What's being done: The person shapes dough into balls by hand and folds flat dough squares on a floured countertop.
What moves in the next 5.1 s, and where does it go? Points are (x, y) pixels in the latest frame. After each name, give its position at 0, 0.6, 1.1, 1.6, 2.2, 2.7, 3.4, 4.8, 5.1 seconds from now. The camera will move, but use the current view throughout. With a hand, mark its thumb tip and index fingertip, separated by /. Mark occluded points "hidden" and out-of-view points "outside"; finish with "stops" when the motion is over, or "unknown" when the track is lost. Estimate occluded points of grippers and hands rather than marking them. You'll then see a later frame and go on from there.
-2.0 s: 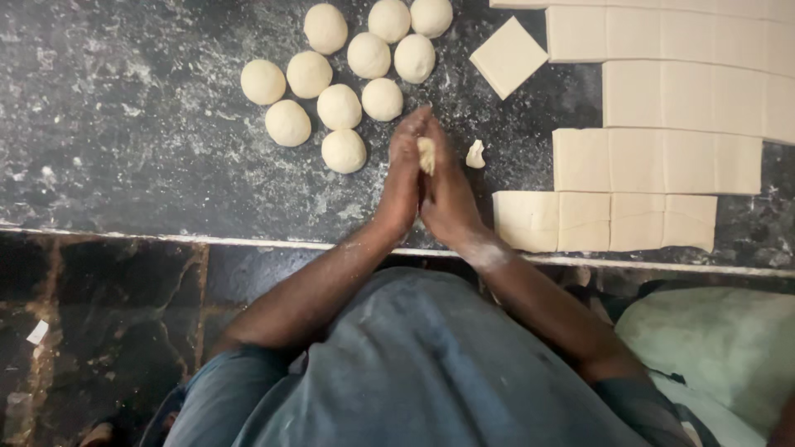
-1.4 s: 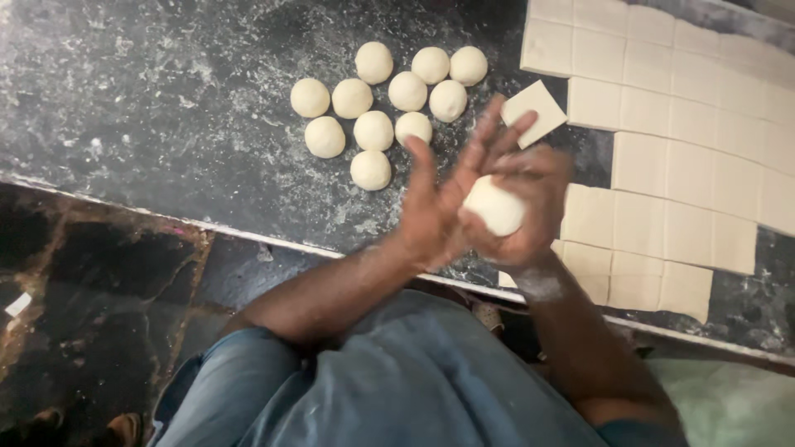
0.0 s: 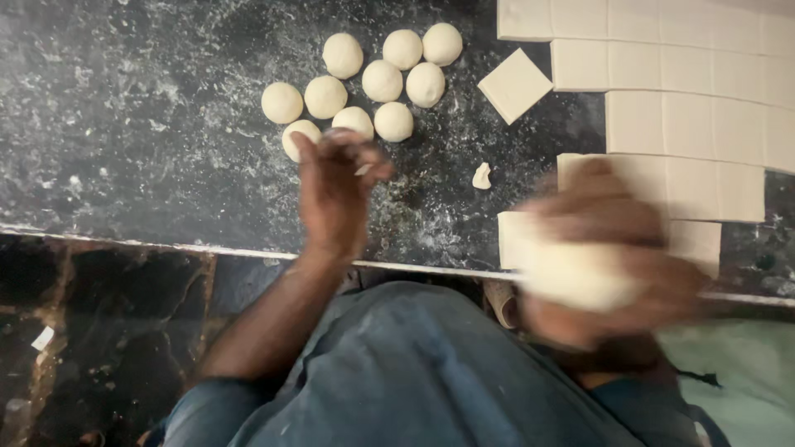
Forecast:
round dough ball: (578, 273) (400, 156) stops
pale dough portion: (515, 233) (515, 233) (515, 233) (526, 217) (491, 212) (490, 219) (447, 185) (410, 191) (457, 167)
larger folded dough scrap: hidden hidden hidden hidden hidden hidden hidden (546, 170) (542, 149)
left hand: (290, 140)/(358, 142) (286, 174)/(301, 183) (431, 187)/(434, 199) (476, 221)/(479, 218) (505, 212)/(500, 194) (509, 197)/(509, 201) (430, 135)/(457, 155) (407, 157)/(431, 165) (446, 147)/(446, 126)
right hand: (447, 281)/(465, 244) (509, 188)/(508, 189) (506, 269)/(535, 211) (553, 219)/(549, 219) (476, 225)/(510, 193) (476, 221)/(495, 197) (518, 180)/(508, 142) (530, 204)/(539, 179) (488, 182)/(486, 156)

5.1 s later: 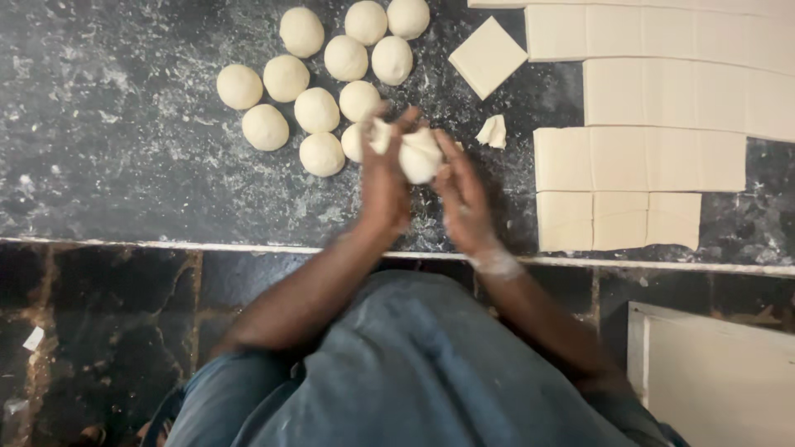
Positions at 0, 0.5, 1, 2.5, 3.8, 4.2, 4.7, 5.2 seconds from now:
pale dough portion: (416, 153) (451, 147) (418, 128) (422, 148) (396, 230) (345, 214) (386, 167) (427, 198)
left hand: (401, 132)/(400, 110) (454, 140)/(439, 125) (387, 91)/(406, 111) (364, 101)/(427, 93) (415, 238)/(411, 234) (358, 162)/(359, 188) (371, 127)/(391, 125) (409, 156)/(447, 158)
right hand: (443, 166)/(442, 139) (495, 116)/(459, 127) (469, 114)/(443, 103) (428, 193)/(463, 146) (441, 231)/(425, 228) (487, 175)/(486, 172) (401, 231)/(399, 175) (431, 180)/(429, 188)

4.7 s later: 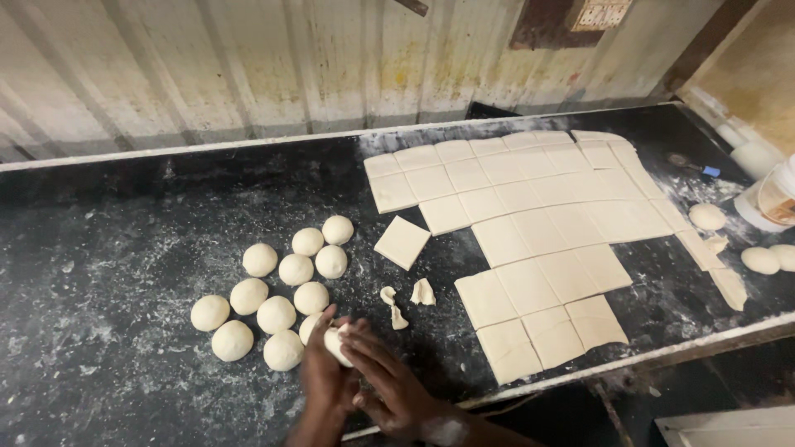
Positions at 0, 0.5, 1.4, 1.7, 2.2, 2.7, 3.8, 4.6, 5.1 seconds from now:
pale dough portion: (338, 344) (376, 359) (389, 323) (417, 304) (405, 349) (404, 327) (431, 356) (351, 280) (351, 280)
left hand: (322, 317)/(338, 312) (355, 330)/(387, 324) (320, 290)/(399, 239) (332, 279)/(407, 227) (318, 279)/(387, 208) (305, 304)/(384, 236) (307, 320)/(332, 294) (230, 355)/(245, 363) (381, 319)/(378, 316)
right hand: (356, 391)/(346, 345) (371, 342)/(374, 350) (354, 346)/(378, 302) (385, 322)/(407, 277) (373, 369)/(401, 321) (367, 355)/(396, 301) (427, 360)/(452, 319) (394, 319)/(397, 317) (444, 329)/(447, 325)

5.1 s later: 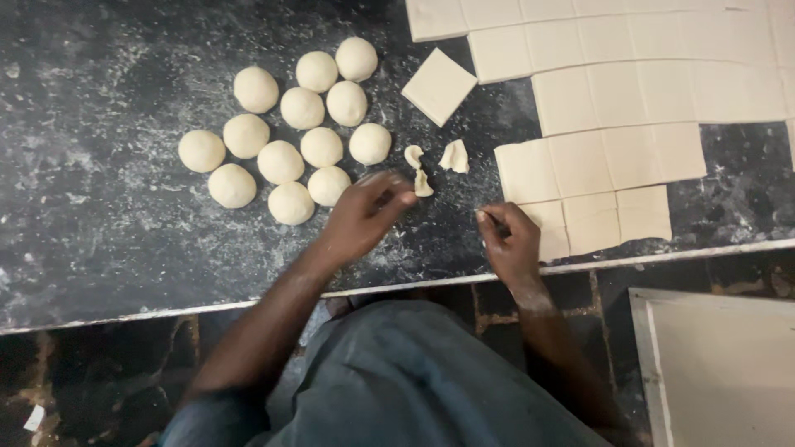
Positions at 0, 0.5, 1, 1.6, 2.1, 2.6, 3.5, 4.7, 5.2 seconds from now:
pale dough portion: (439, 87) (439, 87) (439, 87) (478, 152) (510, 151) (500, 221) (461, 152) (450, 248) (414, 186)
small dough scrap: (414, 156) (423, 158) (432, 160) (440, 161) (448, 163) stops
larger folded dough scrap: (455, 156) (461, 150) (471, 141) stops
thin dough scrap: (422, 184) (423, 176) (423, 167) hidden hidden hidden hidden hidden hidden
tiny dough scrap: hidden hidden hidden hidden hidden hidden hidden (530, 246) (523, 135)
left hand: (410, 201)/(405, 194) (423, 182)/(436, 170) (443, 170)/(430, 146) (471, 155)/(461, 137) (521, 141)/(502, 111) (516, 166)/(520, 189) (496, 156)/(477, 141) (476, 235)/(466, 247) (424, 156)/(421, 134)
right hand: (479, 214)/(483, 210) (458, 157)/(450, 140) (471, 123)/(458, 104) (511, 113)/(512, 111) (509, 173)/(522, 150) (521, 199)/(535, 142) (510, 165)/(486, 151) (520, 248)/(529, 250) (505, 134)/(513, 124)

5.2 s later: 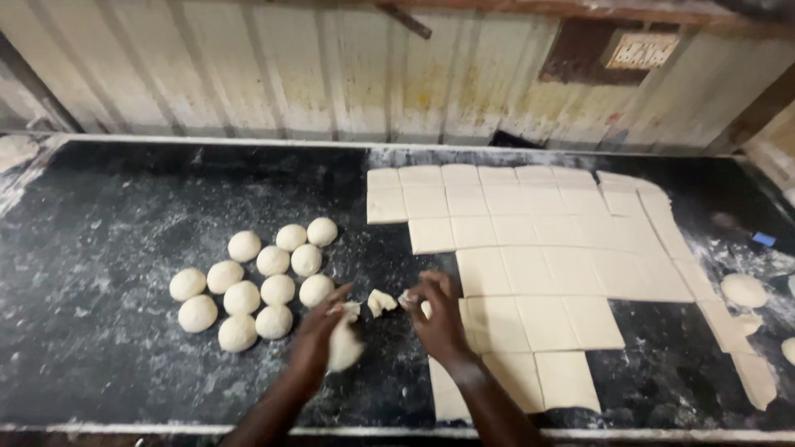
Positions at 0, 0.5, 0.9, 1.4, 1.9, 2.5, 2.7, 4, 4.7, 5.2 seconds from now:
pale dough portion: (343, 344) (416, 319) (416, 331) (417, 355) (415, 361) (428, 368) (412, 360) (314, 380) (269, 341) (243, 371)
tiny dough scrap: (407, 299) hidden hidden hidden hidden (392, 294) (392, 294) hidden hidden hidden
left hand: (340, 313)/(346, 298) (410, 311)/(410, 291) (421, 294)/(432, 270) (387, 279)/(438, 248) (343, 281)/(425, 240) (390, 287)/(457, 267) (357, 303)/(429, 290) (271, 326)/(335, 314) (204, 292)/(282, 251) (164, 284)/(250, 232)
right hand: (407, 302)/(412, 294) (424, 302)/(416, 299) (441, 304)/(407, 305) (400, 364)/(418, 325) (389, 358)/(418, 325) (399, 386)/(426, 355) (368, 384)/(397, 340) (293, 391)/(324, 347) (211, 369)/(236, 322) (199, 395)/(220, 345)

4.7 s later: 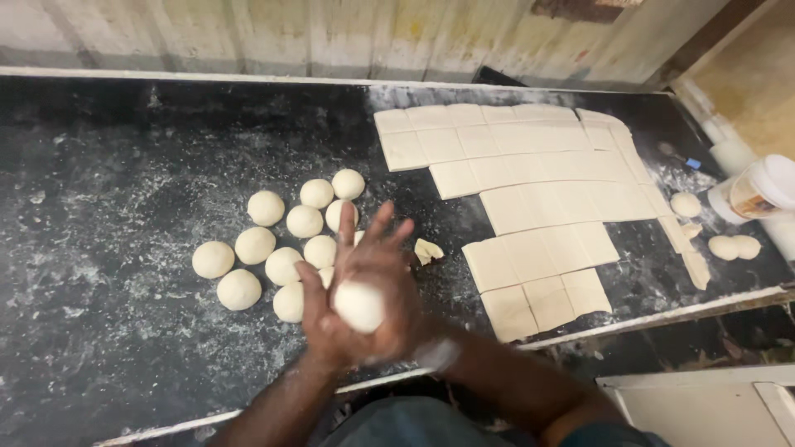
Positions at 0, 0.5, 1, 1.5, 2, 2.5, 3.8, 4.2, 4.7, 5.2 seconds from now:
pale dough portion: (359, 305) (340, 343) (363, 309) (373, 308) (367, 216) stops
flat dough square: (509, 313) (509, 313) (509, 313) (509, 313) (509, 313) (509, 313) (467, 305) (420, 352) (351, 345) (414, 287)
larger folded dough scrap: (427, 251) (427, 251) (427, 251) (427, 251) (427, 251) (427, 251) (427, 251) (427, 251) (428, 270) (435, 275)
left hand: (282, 266)/(347, 204) (236, 265)/(313, 185) (262, 273)/(342, 204) (276, 292)/(317, 278) (305, 320)/(324, 322) (367, 318)/(379, 326) (470, 312)/(442, 287) (425, 323)/(421, 326) (332, 310)/(340, 316) (420, 273)/(414, 265)
right hand: (324, 350)/(341, 294) (313, 380)/(325, 323) (334, 356)/(348, 293) (386, 344)/(372, 281) (416, 251)/(420, 250) (537, 309)/(540, 301) (458, 323)/(458, 304) (425, 322)/(417, 276) (420, 281)/(422, 265) (423, 286)/(419, 269)

